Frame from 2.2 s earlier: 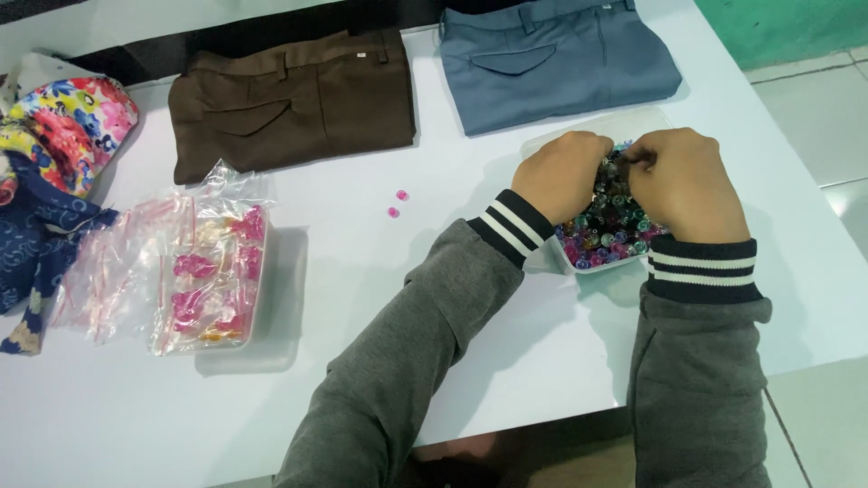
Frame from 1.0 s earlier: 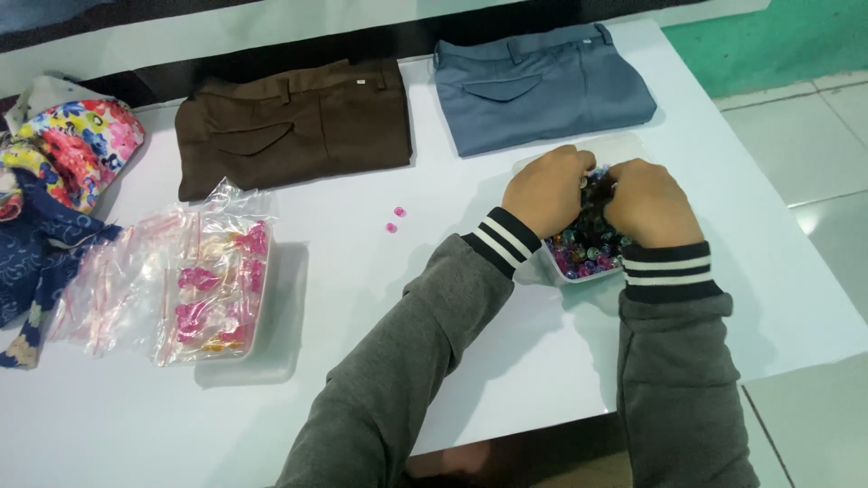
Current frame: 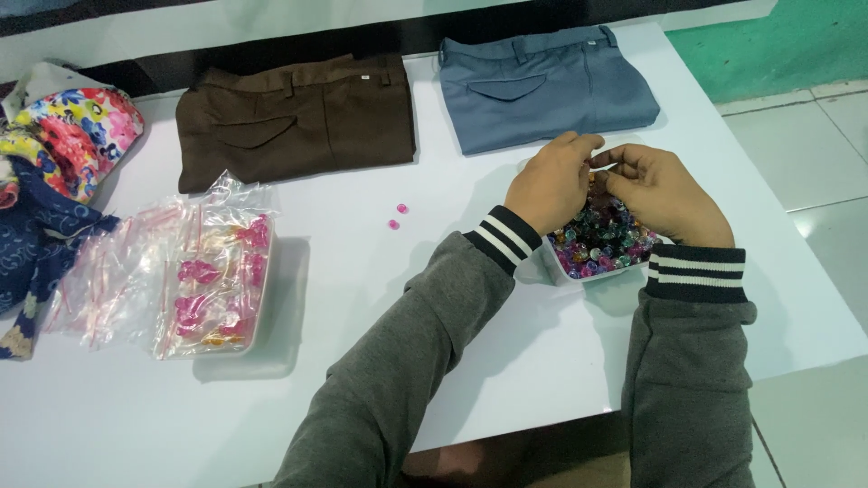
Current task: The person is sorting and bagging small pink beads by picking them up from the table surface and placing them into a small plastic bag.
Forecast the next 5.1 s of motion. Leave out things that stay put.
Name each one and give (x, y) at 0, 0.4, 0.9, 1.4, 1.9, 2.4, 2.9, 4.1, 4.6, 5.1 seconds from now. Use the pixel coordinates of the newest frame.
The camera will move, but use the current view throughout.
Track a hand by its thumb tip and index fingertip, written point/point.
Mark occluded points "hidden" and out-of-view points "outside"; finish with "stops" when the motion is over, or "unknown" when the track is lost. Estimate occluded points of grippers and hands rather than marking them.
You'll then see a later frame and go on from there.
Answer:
pink bead: hidden (606, 164) (532, 170) (460, 211) (406, 242) stops
pink bead: hidden (585, 140) (518, 208) (471, 223) (432, 236) (398, 247) stops
left hand: (580, 162)/(601, 147) (579, 149)/(598, 120) (509, 223)/(517, 201) (387, 259)/(390, 252) (377, 233)/(375, 214) (374, 235)/(374, 216) (386, 241)/(387, 220) (392, 240)/(386, 220) (454, 265)/(464, 261) (565, 183)/(578, 174)
right hand: (601, 177)/(587, 167) (604, 162)/(595, 141) (532, 175)/(536, 148) (405, 249)/(391, 233) (401, 210)/(388, 194) (403, 219)/(395, 209) (403, 241)/(396, 227) (407, 232)/(404, 216) (609, 209)/(598, 202) (608, 185)/(597, 178)

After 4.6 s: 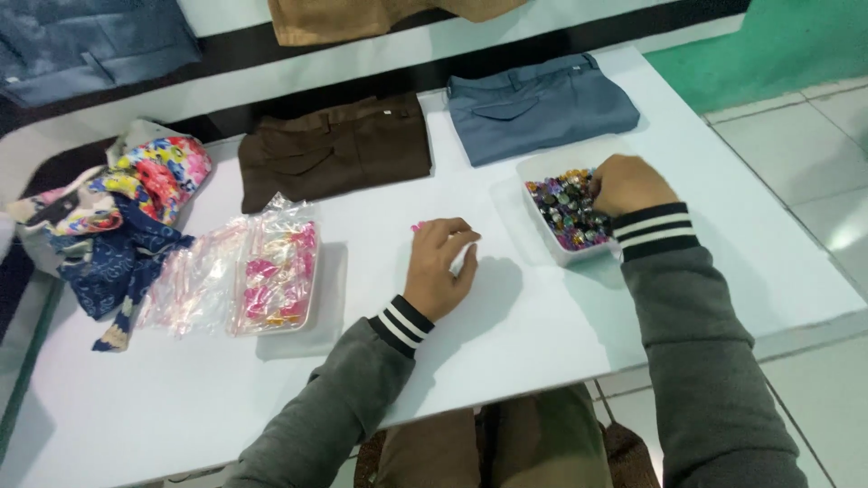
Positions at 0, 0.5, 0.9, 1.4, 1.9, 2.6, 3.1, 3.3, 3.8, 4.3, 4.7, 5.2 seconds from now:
left hand: (470, 245)/(478, 240) (562, 178)/(571, 170) (557, 214)/(564, 201) (555, 188)/(587, 173) (548, 183)/(562, 185) (555, 184)/(566, 188) (575, 184)/(575, 197) (555, 177)/(562, 182) (556, 175)/(555, 179) (568, 173)/(574, 171) (560, 195)/(569, 197) (552, 188)/(560, 192)
right hand: (603, 198)/(594, 195) (599, 177)/(589, 172) (606, 203)/(586, 192) (596, 179)/(580, 170) (615, 185)/(597, 182) (606, 170)/(599, 167) (610, 205)/(602, 209) (601, 181)/(600, 188) (600, 182)/(582, 173) (599, 171)/(586, 160) (594, 206)/(598, 202) (600, 176)/(598, 176)

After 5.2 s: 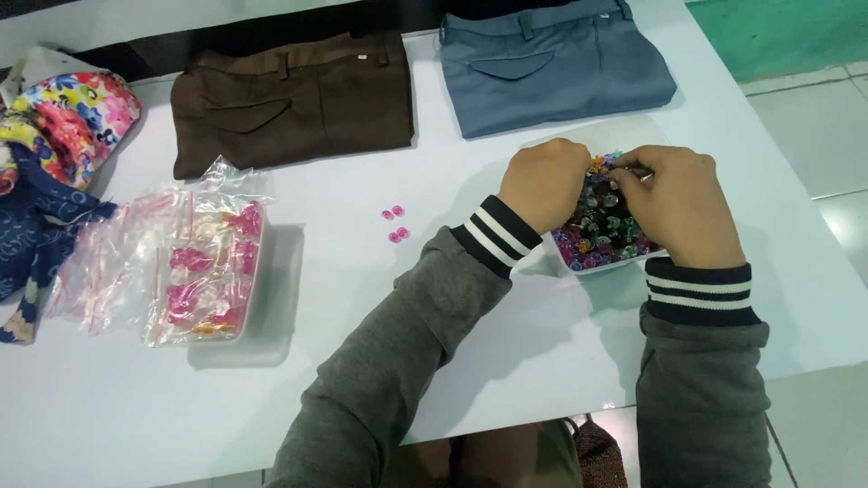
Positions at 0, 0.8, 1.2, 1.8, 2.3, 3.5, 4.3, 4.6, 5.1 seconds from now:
pink bead: hidden hidden (571, 154) (572, 155) (570, 149) (386, 255) stops
left hand: (553, 178)/(563, 185) (578, 173)/(584, 173) (577, 161)/(582, 148) (577, 160)/(583, 152) (571, 157)/(578, 142) (385, 268)/(388, 251) (361, 235)/(363, 214) (363, 227)/(366, 213) (354, 240)/(356, 232)
right hand: (617, 173)/(613, 171) (624, 180)/(602, 166) (619, 163)/(630, 145) (624, 180)/(603, 170) (602, 168)/(599, 163) (388, 261)/(387, 250) (389, 229)/(388, 215) (398, 212)/(391, 205) (431, 226)/(425, 221)

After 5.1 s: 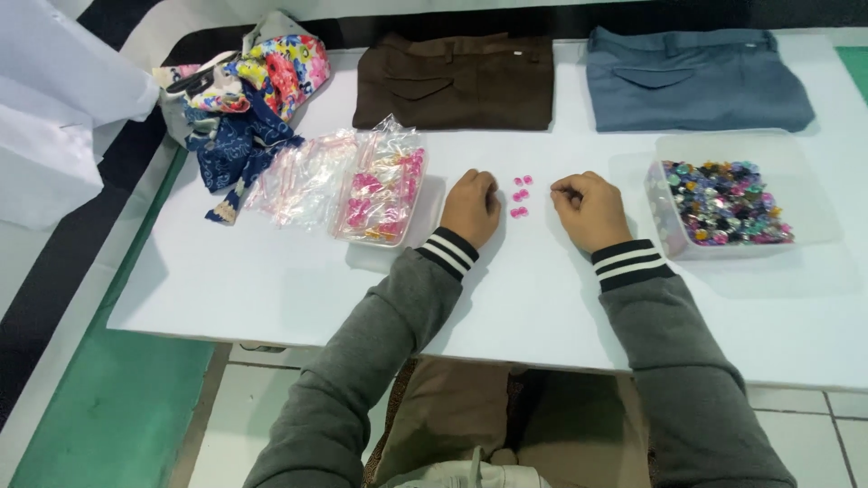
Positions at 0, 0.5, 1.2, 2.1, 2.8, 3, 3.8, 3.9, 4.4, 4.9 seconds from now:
pink bead: hidden hidden hidden hidden hidden hidden (747, 143) (741, 118) (605, 182) (511, 226)
left hand: (491, 196)/(493, 190) (530, 300)/(538, 286) (729, 181)/(726, 193) (686, 178)/(708, 183) (701, 165)/(726, 173) (691, 166)/(731, 166) (748, 149)/(756, 141) (750, 126)/(756, 109) (525, 233)/(521, 232) (510, 231)/(514, 222)
right hand: (561, 195)/(555, 191) (572, 296)/(573, 276) (855, 196)/(840, 191) (747, 187)/(721, 175) (760, 168)/(743, 163) (763, 177)/(734, 152) (765, 160)/(752, 142) (782, 154)/(769, 135) (646, 168)/(660, 177) (519, 226)/(518, 222)

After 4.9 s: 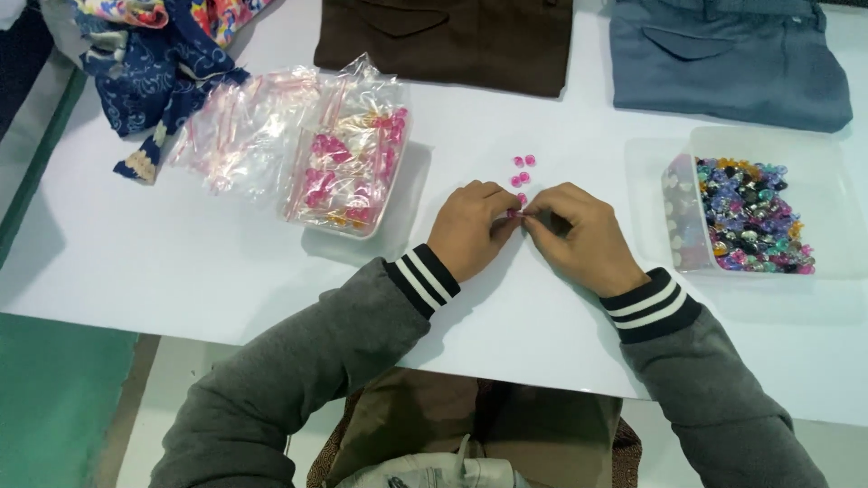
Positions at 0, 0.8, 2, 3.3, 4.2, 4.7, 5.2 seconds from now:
small clear zip bag: hidden hidden hidden (184, 256) (201, 232) (303, 211) (573, 97)
small clear zip bag: hidden hidden hidden (234, 242) (271, 209) stops
left hand: (512, 220)/(518, 209) (502, 182)/(508, 160) (487, 310)/(471, 320) (159, 262)/(143, 243) (170, 215)/(159, 205) (296, 237)/(242, 179) (546, 105)/(549, 60)
right hand: (527, 219)/(527, 213) (543, 187)/(541, 162) (488, 356)/(491, 320) (264, 375)/(274, 314) (290, 377)/(290, 344) (371, 348)/(365, 320) (598, 97)/(605, 85)

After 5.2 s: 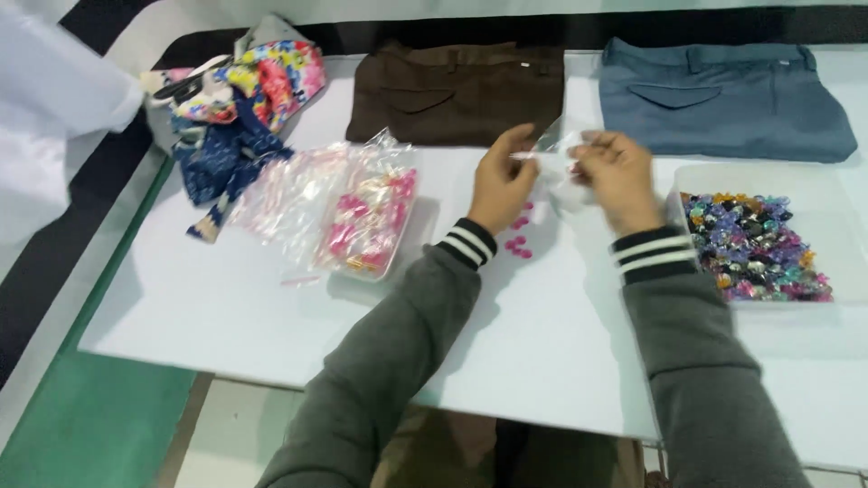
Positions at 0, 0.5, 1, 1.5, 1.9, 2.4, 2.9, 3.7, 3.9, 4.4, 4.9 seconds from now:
pink bead: (527, 206) (527, 206) (527, 206) (527, 206) (527, 206) (527, 206) (527, 206) (566, 164) (558, 172) hidden hidden
small clear zip bag: (556, 152) (569, 154) (546, 178) (553, 175) (556, 170) (562, 176) (530, 160) (536, 168) (541, 175) stops
left hand: (531, 161)/(529, 123) (538, 174)/(545, 145) (541, 177)/(540, 158) (556, 192)/(565, 175) (548, 189)/(561, 164) (564, 201)/(573, 152) (538, 170)/(529, 127) (544, 181)/(537, 137) (551, 188)/(549, 145) stops
right hand: (578, 150)/(586, 140) (583, 159)/(583, 151) (551, 187)/(551, 179) (566, 192)/(562, 178) (570, 183)/(567, 172) (572, 176)/(573, 172) (551, 193)/(544, 176) (569, 167)/(563, 159) (554, 171)/(548, 163) (557, 172)/(553, 166) (566, 199)/(548, 197)

